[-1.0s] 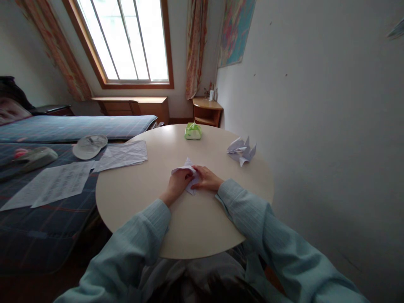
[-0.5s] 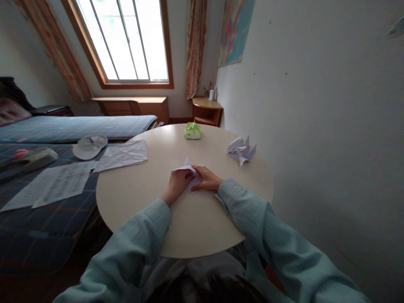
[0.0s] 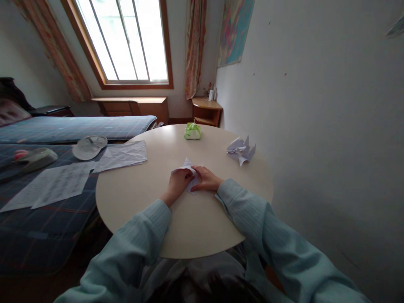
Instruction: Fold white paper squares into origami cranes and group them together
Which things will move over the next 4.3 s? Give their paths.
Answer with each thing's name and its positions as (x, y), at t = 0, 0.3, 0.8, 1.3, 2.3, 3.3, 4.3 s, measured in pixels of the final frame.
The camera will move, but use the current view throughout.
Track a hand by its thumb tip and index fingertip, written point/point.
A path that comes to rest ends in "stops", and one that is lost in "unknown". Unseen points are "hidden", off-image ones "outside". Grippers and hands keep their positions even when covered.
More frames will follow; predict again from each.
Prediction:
right hand: (192, 191)/(189, 167) (191, 189)/(189, 168) (191, 183)/(192, 167) (192, 185)/(190, 168) stops

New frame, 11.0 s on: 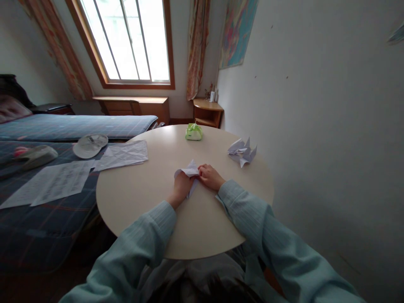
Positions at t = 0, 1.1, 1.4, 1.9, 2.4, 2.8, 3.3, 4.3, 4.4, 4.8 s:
partly folded white origami paper: (191, 173) (191, 175) (192, 175) (192, 176) (195, 178) (194, 179) (194, 183) (192, 185) stops
right hand: (197, 176)/(199, 177) (196, 174)/(200, 175) (199, 173)/(199, 173) (198, 174)/(199, 172) (198, 173)/(194, 172) (196, 176)/(193, 177) (195, 178)/(192, 181) stops

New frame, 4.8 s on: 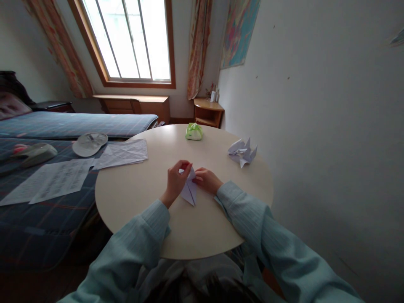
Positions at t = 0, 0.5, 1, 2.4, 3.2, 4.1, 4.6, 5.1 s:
partly folded white origami paper: (189, 184) (188, 185) (188, 185) (194, 173) (194, 173) (199, 172) (199, 173) (196, 168)
left hand: (191, 164)/(190, 166) (191, 165)/(190, 167) (187, 163)/(187, 164) (190, 179)/(185, 164) (184, 177)/(186, 172) (197, 182)/(198, 179) (195, 183)/(198, 179) (192, 180)/(193, 177)
right hand: (193, 181)/(190, 181) (193, 181)/(190, 181) (193, 179)/(195, 181) (200, 173)/(199, 173) (199, 171)/(200, 171) (201, 172)/(203, 170) (203, 171)/(202, 169) (205, 165)/(205, 162)

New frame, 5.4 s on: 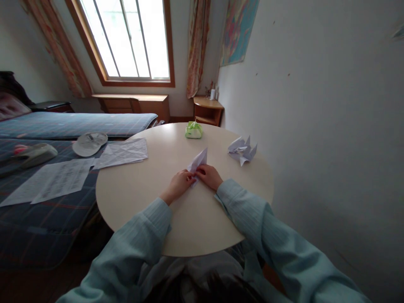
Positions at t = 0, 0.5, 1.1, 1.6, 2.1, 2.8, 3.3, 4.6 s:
partly folded white origami paper: (198, 165) (198, 167) (198, 168) (198, 168) (196, 170) (195, 173) stops
left hand: (195, 179)/(197, 177) (194, 184)/(198, 179) (195, 190)/(199, 178) (193, 176)/(192, 176) (192, 179)/(192, 169) stops

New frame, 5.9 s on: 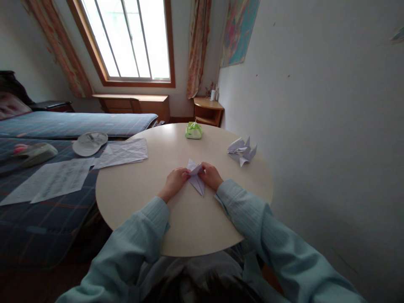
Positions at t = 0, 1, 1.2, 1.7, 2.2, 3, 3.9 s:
left hand: (189, 175)/(191, 173) (187, 174)/(189, 165) (186, 174)/(189, 165) (187, 174)/(193, 171) (192, 175)/(195, 171) (195, 180)/(195, 171) (197, 182)/(196, 172)
right hand: (200, 173)/(199, 171) (200, 171)/(197, 162) (200, 171)/(198, 163) (199, 172)/(196, 168) (197, 173)/(192, 172) (199, 172)/(195, 172) (197, 172)/(199, 164)

